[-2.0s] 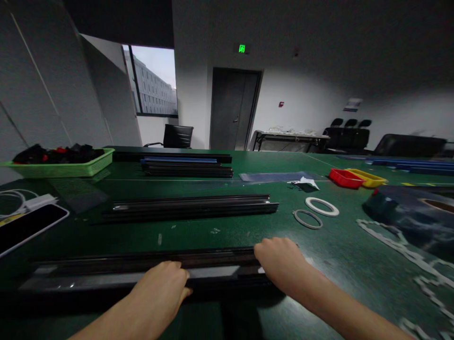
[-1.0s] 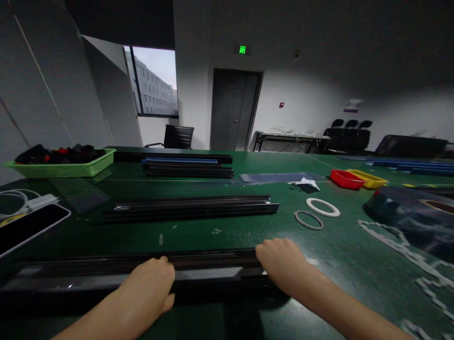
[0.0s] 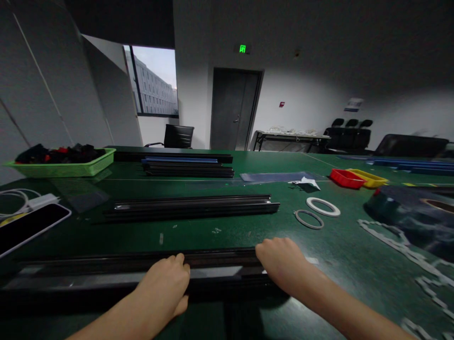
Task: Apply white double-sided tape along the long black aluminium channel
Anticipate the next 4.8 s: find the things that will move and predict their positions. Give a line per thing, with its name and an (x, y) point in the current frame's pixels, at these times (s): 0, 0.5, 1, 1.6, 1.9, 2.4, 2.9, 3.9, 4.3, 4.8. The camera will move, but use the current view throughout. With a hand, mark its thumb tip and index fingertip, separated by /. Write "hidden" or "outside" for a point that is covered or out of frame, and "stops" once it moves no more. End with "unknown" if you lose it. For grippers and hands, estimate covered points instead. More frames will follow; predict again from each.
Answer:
long black aluminium channel: (144, 275) (144, 275) (140, 275) (134, 276) (132, 276) (132, 277) (132, 277) (129, 277) stops
left hand: (182, 290)/(186, 276) (201, 286)/(200, 280) (193, 287)/(192, 285) (180, 287)/(177, 292) (181, 288)/(172, 284) (177, 291)/(167, 284) (186, 293)/(183, 275) (181, 288)/(181, 294) (179, 293)/(183, 283) (187, 291)/(191, 275)

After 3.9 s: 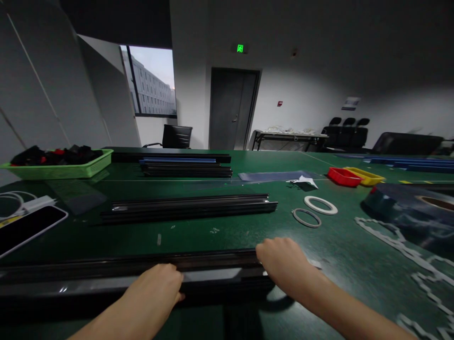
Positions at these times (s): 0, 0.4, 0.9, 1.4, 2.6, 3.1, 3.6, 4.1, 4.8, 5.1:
left hand: (181, 289)/(181, 295) (179, 294)/(182, 284) (187, 292)/(190, 275) (189, 293)/(201, 284) (202, 296)/(212, 283) (186, 292)/(190, 292) (186, 293)/(188, 280) (188, 295)/(194, 280) (187, 297)/(210, 286) (190, 299)/(215, 277)

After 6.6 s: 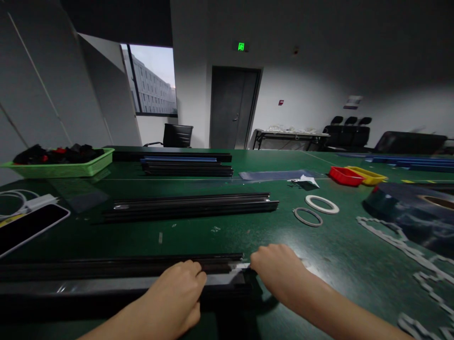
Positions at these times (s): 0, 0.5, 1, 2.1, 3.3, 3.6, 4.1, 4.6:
left hand: (195, 297)/(205, 291) (196, 302)/(218, 284) (208, 289)/(219, 278) (220, 298)/(219, 268) (231, 299)/(231, 265) (235, 300)/(238, 257) (236, 298)/(238, 255) (236, 296)/(239, 254)
right hand: (264, 265)/(260, 270) (264, 265)/(261, 271) (267, 257)/(263, 263) (266, 253)/(262, 259) (262, 258)/(258, 258) (268, 259)/(257, 251) (267, 267)/(255, 258) (267, 275)/(254, 263)

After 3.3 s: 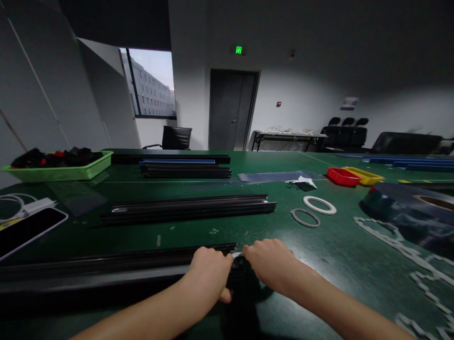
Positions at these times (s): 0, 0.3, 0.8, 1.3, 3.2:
long black aluminium channel: (113, 278) (113, 278) (112, 278) (113, 277) (107, 286)
white double-sided tape roll: hidden (282, 262) hidden hidden (254, 230)
left hand: (226, 298)/(227, 265) (230, 298)/(234, 257) (230, 296)/(234, 255) (230, 294)/(234, 254) (218, 292)/(208, 282)
right hand: (256, 258)/(252, 257) (261, 258)/(252, 251) (261, 266)/(249, 258) (260, 273)/(249, 263) (245, 265)/(246, 271)

